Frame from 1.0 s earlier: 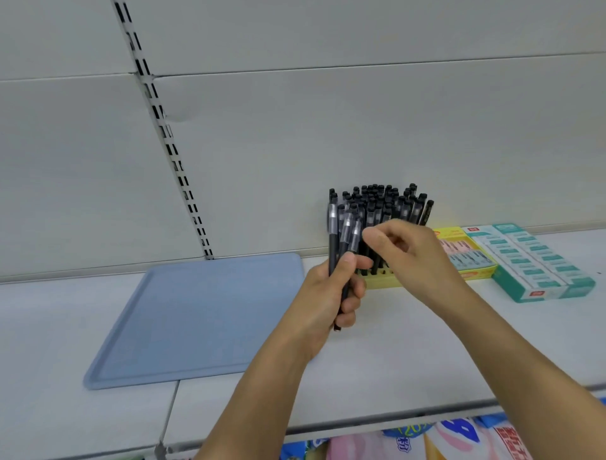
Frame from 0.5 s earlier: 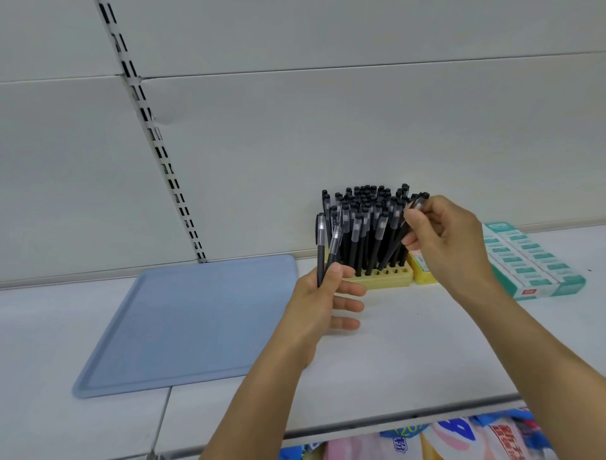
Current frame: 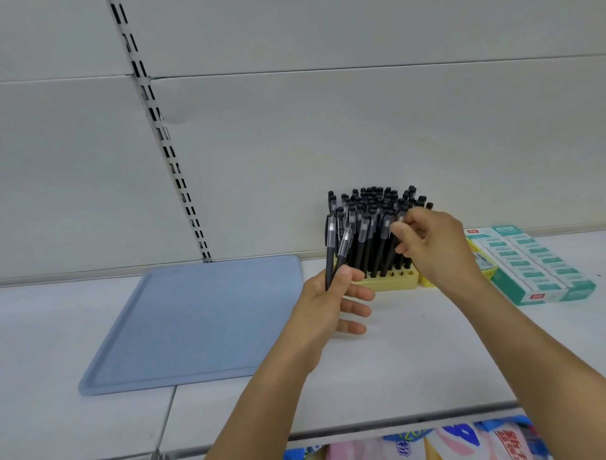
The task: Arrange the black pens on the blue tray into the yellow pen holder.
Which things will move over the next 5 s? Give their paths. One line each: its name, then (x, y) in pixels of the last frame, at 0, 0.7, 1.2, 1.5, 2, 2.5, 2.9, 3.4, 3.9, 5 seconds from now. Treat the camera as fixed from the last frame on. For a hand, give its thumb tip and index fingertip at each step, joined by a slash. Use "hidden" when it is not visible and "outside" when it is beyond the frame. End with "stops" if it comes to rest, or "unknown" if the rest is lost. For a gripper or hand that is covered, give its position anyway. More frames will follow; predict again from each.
black pen with clear cap: (338, 267) (430, 226) (405, 242) (405, 243) (403, 245) (403, 245) (403, 245) hidden hidden hidden
black pen with clear cap: (329, 264) (336, 259) (339, 262) (342, 262) (432, 234) (412, 247) (408, 245) stops
left hand: (347, 265)/(365, 277) (353, 260)/(369, 279) (353, 263)/(371, 282) (356, 262)/(373, 284) (355, 279)/(336, 257) (367, 280)/(338, 240) (372, 277)/(333, 235) (397, 257)/(347, 207) (391, 266)/(362, 217) (375, 283)/(365, 246)
right hand: (396, 221)/(399, 233) (434, 206)/(429, 222) (406, 224)/(411, 237) (410, 233)/(417, 237) (431, 227)/(431, 240) (416, 232)/(414, 240) (406, 244)/(416, 247) (385, 230)/(407, 190) (380, 251)/(387, 206) (505, 254)/(521, 246)

